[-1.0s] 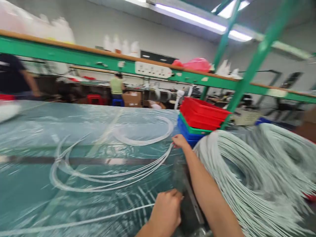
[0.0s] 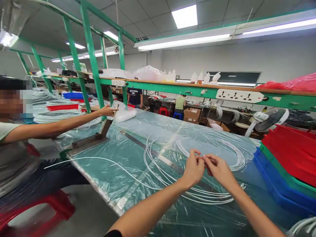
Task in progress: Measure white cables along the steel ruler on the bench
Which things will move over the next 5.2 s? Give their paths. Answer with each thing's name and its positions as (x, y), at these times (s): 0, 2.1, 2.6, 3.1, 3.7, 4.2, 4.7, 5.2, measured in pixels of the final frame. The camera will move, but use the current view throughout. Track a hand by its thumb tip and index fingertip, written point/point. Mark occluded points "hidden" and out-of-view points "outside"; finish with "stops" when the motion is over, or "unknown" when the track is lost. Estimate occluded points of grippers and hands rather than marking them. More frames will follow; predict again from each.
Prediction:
white cable: hidden hidden (74, 144) (116, 160) (161, 191) (159, 196) (171, 200) (202, 227)
left hand: (202, 158)/(201, 154) (133, 148)/(134, 148) (102, 154)/(103, 155) (142, 181)/(154, 180) outside outside outside outside

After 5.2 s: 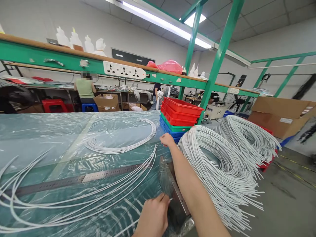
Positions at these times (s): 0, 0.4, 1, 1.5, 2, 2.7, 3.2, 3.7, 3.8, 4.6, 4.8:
white cable: (125, 230) (133, 221) hidden hidden hidden hidden hidden hidden hidden hidden hidden

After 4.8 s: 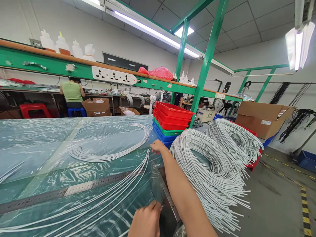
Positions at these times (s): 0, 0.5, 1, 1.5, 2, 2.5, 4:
white cable: hidden (121, 236) (122, 235) outside hidden hidden (73, 203)
left hand: (153, 211)/(158, 217) (154, 211)/(159, 217) (154, 210)/(159, 216) (155, 213)/(159, 218) (161, 223)/(159, 225) (132, 154)/(131, 154) unknown
right hand: (151, 147)/(151, 149) (151, 147)/(151, 150) (151, 147)/(151, 150) (150, 148)/(150, 150) (150, 150)/(149, 153) (135, 157)/(135, 161) (162, 144)/(162, 143)

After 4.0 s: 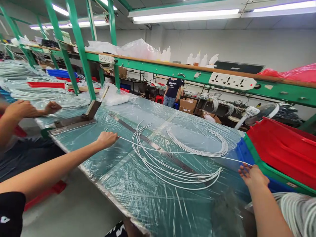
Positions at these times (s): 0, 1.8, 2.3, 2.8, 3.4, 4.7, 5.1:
white cable: hidden (50, 119) (50, 123) (63, 130) (123, 154) (113, 152) (111, 156)
left hand: (119, 136)/(114, 137) (105, 137)/(105, 136) (104, 141)/(101, 144) (126, 162)/(132, 160) (207, 208)/(202, 210) outside outside
right hand: (250, 168)/(253, 167) (224, 167)/(225, 164) (223, 167)/(225, 165) unknown

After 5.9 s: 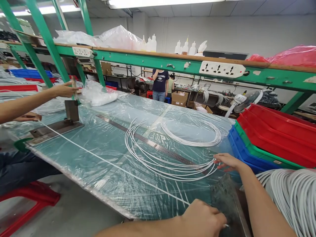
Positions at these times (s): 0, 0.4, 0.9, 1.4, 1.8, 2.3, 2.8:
white cable: (105, 161) (107, 161) (108, 162) (110, 162) (110, 162) (113, 176) (123, 171)
left hand: (223, 231)/(218, 225) (223, 232)/(218, 225) (225, 231)/(220, 225) (224, 231)/(219, 224) (227, 234)/(218, 223) (226, 232)/(217, 222) (202, 152)/(204, 143)
right hand: (212, 155)/(213, 159) (213, 155)/(213, 158) (212, 155)/(213, 158) (212, 155)/(212, 158) (213, 155)/(212, 158) (212, 156)/(212, 159) (209, 147)/(210, 154)

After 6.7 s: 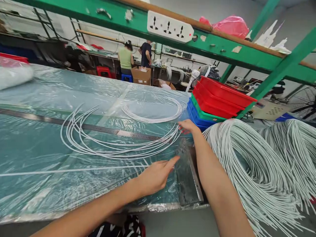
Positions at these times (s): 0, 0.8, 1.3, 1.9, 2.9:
white cable: (74, 170) (43, 159) (2, 145) (78, 177) (70, 178)
left hand: (167, 172)/(178, 161) (157, 144)/(161, 135) (158, 132)/(158, 131) (174, 180)/(174, 183) (178, 182)/(177, 186)
right hand: (178, 124)/(178, 126) (163, 127)/(168, 133) (156, 131)/(166, 134) (170, 124)/(171, 128) (168, 128)/(168, 131)

